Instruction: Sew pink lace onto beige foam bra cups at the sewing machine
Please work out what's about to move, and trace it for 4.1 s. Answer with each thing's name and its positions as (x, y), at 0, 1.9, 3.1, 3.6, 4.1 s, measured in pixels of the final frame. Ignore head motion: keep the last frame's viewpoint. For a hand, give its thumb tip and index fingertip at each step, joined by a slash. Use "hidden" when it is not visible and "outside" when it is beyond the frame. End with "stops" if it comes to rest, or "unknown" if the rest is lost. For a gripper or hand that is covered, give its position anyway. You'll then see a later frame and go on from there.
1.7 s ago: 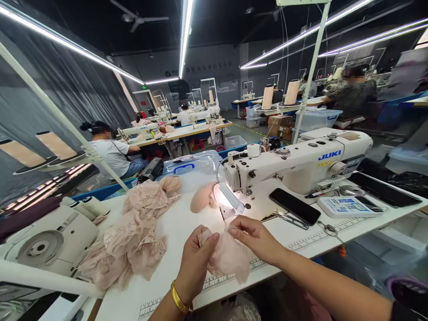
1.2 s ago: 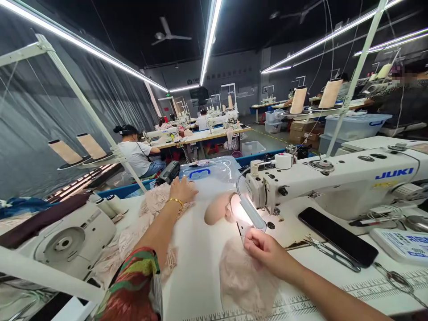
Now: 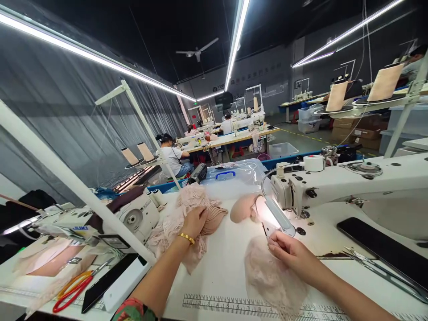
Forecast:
pink lace piece: (273, 275) (257, 217) (279, 208) (265, 221) (264, 222)
right hand: (268, 244)/(275, 253) (281, 246)/(278, 251) (294, 235)/(288, 237) (298, 245)/(294, 250) (300, 248)/(293, 252)

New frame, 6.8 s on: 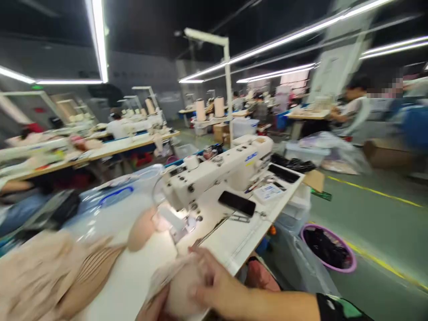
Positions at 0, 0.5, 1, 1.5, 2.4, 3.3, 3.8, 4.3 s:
pink lace piece: (171, 276) (171, 277) (169, 274) (165, 267) (199, 280) (199, 269) (193, 258) (187, 252)
beige foam bra cup: (186, 290) (187, 290) (190, 282) (186, 281) (188, 255) (185, 251) (182, 243) (180, 241)
left hand: (172, 266)/(180, 257) (168, 276)/(173, 268) (170, 272)/(177, 262) (168, 265)/(177, 255) (180, 275)/(181, 282) (178, 266)/(179, 274) (172, 259)/(175, 263) (172, 252)/(176, 256)
right hand: (190, 297)/(188, 248) (196, 298)/(192, 267) (199, 283)/(200, 251) (201, 301)/(199, 246) (200, 230)/(195, 241) (203, 227)/(197, 236) (198, 240)/(197, 247) (202, 241)/(202, 247)

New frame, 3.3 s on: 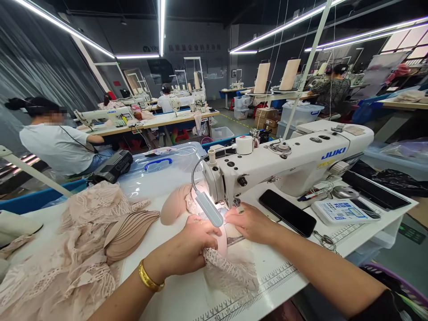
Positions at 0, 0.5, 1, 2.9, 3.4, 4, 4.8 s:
pink lace piece: (229, 266) (225, 252) (219, 243) (206, 217) (201, 215) stops
beige foam bra cup: (215, 239) (214, 230) (212, 227) (211, 217) (209, 224) (209, 221) (209, 220)
left hand: (208, 254)/(209, 263) (202, 243)/(205, 250) (203, 235)/(207, 243) (235, 235)/(244, 224) (209, 244)/(211, 248) (208, 233)/(220, 237) (207, 230)/(219, 231)
right hand: (237, 220)/(229, 227) (232, 234)/(230, 241) (237, 237)/(237, 244) (233, 215)/(231, 217) (236, 222)/(224, 222) (236, 220)/(225, 220) (238, 217)/(229, 218)

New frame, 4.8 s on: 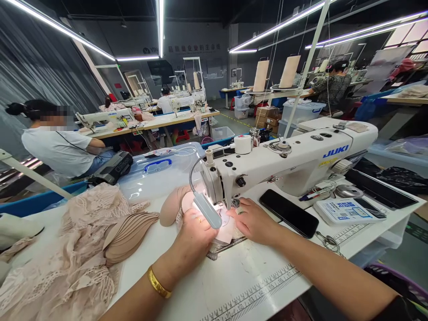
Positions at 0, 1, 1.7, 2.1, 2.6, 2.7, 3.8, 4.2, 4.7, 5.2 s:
pink lace piece: (197, 216) (192, 216) (194, 211) (190, 205) (187, 221) (190, 222) (191, 225) (190, 216) (190, 212) (192, 214)
beige foam bra cup: (209, 221) (205, 217) (212, 228) (189, 203) (189, 221) (191, 220) (193, 224) (192, 216) stops
foam cup on pink lace: hidden hidden hidden hidden hidden hidden hidden hidden (148, 267) (158, 257)
left hand: (206, 232)/(218, 233) (212, 238)/(221, 242) (212, 225)/(220, 230) (193, 210)/(201, 209) (204, 234)/(206, 246) (209, 247)/(207, 258) (214, 232)/(215, 224) (210, 239)/(208, 234) (203, 252)/(207, 242) (205, 258)/(209, 238)
right hand: (238, 218)/(228, 219) (239, 224)/(232, 230) (234, 226)/(228, 231) (234, 226)/(230, 233) (236, 226)/(231, 231) (236, 226)/(234, 232) (235, 227)/(236, 234) (231, 227)/(229, 233) (225, 234)/(212, 235) (223, 232)/(209, 231)

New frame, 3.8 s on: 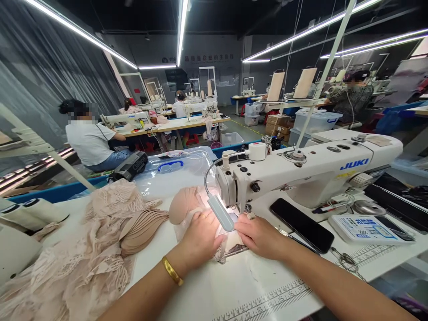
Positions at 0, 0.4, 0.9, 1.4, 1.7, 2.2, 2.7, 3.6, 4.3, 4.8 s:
pink lace piece: (201, 225) (200, 217) (201, 213) (202, 214) (202, 215) (200, 218) (198, 212) (200, 212) (163, 211) (194, 315)
beige foam bra cup: (203, 225) (203, 217) (202, 215) (203, 216) (203, 216) (202, 219) (200, 213) (201, 213) (167, 214) outside
foam cup on pink lace: hidden hidden (181, 249) (182, 250) (181, 250) (210, 280) (167, 274) stops
metal thread snips: hidden hidden hidden hidden hidden hidden (275, 234) (225, 243) (178, 274) (237, 307)
left hand: (224, 235)/(224, 227) (219, 241)/(217, 237) (212, 253)/(216, 244) (214, 259)/(217, 240) (215, 261)/(217, 237) (220, 254)/(212, 258) (215, 252)/(212, 243) (214, 259)/(210, 247) (151, 197)/(155, 199) (190, 309)/(197, 276)
right hand: (244, 232)/(246, 239) (240, 231)/(237, 237) (234, 238)/(221, 237) (232, 235)/(218, 233) (234, 234)/(223, 231) (231, 233)/(225, 235) (290, 236)/(290, 241) (230, 236)/(232, 243) (188, 277)/(174, 272) outside/(216, 284)

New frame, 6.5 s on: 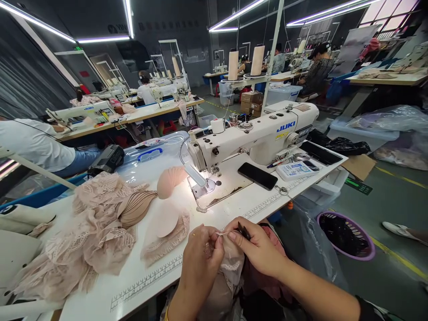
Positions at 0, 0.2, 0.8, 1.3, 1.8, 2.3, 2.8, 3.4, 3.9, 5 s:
metal thread snips: (243, 231) (243, 231) (226, 232) (225, 231) (225, 230) (225, 231) (225, 231) (224, 231) (225, 232) (235, 228)
right hand: (228, 233)/(228, 239) (230, 229)/(226, 231) (230, 237)/(223, 229) (231, 236)/(223, 229) (231, 235)/(222, 227) (229, 236)/(222, 227) (230, 237)/(222, 228) (229, 236)/(222, 228) (229, 236)/(221, 228) (232, 234)/(227, 226)

